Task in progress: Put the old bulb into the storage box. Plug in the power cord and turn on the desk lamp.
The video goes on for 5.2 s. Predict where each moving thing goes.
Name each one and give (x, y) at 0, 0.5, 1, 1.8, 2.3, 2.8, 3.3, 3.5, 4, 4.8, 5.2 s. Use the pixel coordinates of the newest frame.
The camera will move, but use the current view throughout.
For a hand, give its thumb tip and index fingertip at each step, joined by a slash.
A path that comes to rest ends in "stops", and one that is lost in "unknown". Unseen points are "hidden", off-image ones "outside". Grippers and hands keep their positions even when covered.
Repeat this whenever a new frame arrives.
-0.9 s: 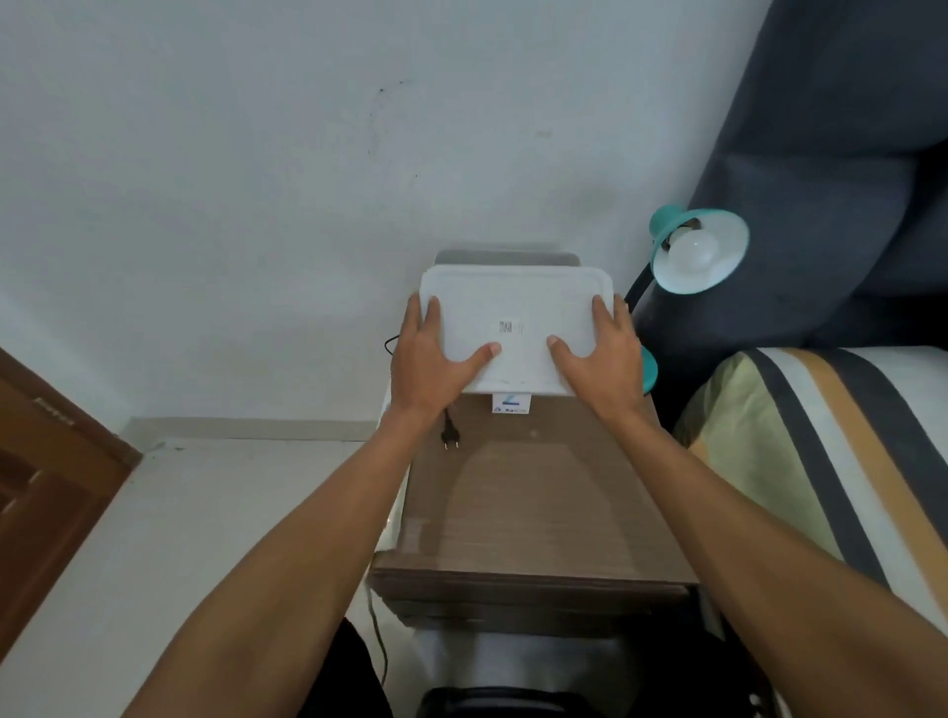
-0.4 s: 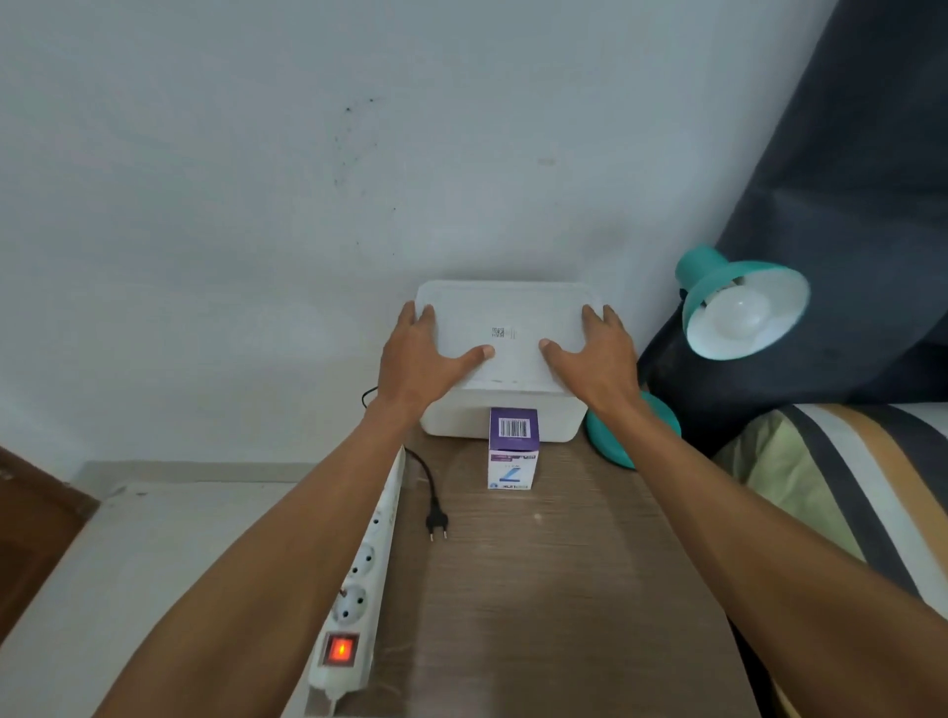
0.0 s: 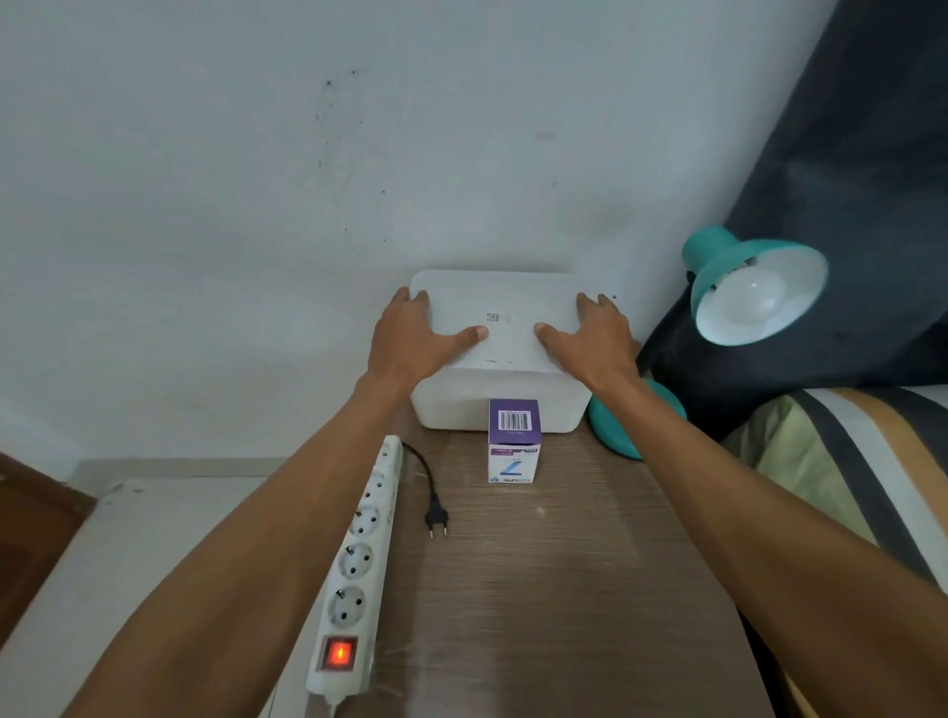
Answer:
black power plug with cord: (436, 517) (436, 517) (436, 517) (428, 510) (365, 471) (365, 486) stops
left hand: (485, 330)/(434, 320) (482, 332)/(433, 322) (426, 359)/(397, 338) (407, 569)/(354, 485) (404, 566)/(357, 485) (405, 563)/(362, 491) (405, 560)/(360, 490) (403, 555)/(346, 488) (555, 595)/(549, 531) (629, 463)/(617, 420) (631, 461)/(615, 422)
right hand: (541, 318)/(587, 289) (539, 323)/(586, 294) (487, 328)/(496, 293) (432, 498)/(436, 499) (363, 468)/(362, 460) (358, 486)/(359, 482) (357, 490)/(367, 476) (388, 512)/(406, 478) (600, 564)/(617, 524) (648, 461)/(653, 427) (647, 457)/(652, 432)

